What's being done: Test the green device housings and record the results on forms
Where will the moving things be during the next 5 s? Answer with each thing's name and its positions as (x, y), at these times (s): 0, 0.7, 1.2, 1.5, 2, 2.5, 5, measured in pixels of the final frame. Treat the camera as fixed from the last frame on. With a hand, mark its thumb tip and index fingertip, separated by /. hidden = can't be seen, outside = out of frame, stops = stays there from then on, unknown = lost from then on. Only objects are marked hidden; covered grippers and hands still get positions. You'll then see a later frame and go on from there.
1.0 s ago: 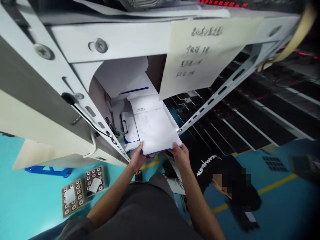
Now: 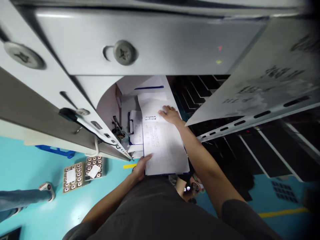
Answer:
black pen with yellow band: hidden hidden hidden hidden hidden (117, 124) (174, 142)

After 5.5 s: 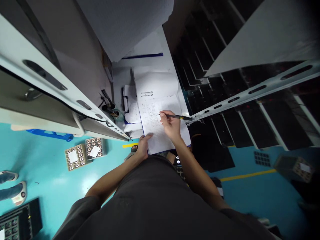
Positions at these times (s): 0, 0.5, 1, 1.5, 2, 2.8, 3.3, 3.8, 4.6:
black pen with yellow band: (177, 117) (169, 122) (168, 124) stops
right hand: (161, 113)/(159, 114) (156, 123)/(156, 127) (155, 125)/(155, 128) (156, 125)/(155, 129) (157, 124)/(156, 130) stops

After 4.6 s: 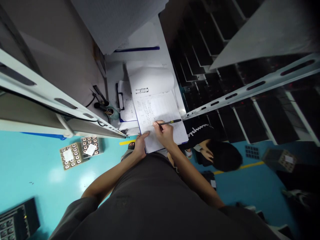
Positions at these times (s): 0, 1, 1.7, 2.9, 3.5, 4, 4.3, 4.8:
black pen with yellow band: (167, 123) (175, 120) (174, 117) (169, 119) stops
right hand: (155, 123)/(154, 128) (160, 119)/(156, 120) (160, 117)/(159, 121) (155, 119)/(154, 124) stops

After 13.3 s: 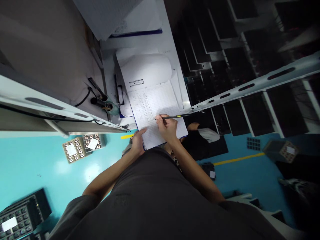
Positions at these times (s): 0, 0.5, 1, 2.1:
black pen with yellow band: (171, 117) (185, 121) (171, 118) (186, 122)
right hand: (158, 116)/(157, 121) (174, 116)/(171, 115) (158, 117)/(157, 121) (174, 116)/(171, 114)

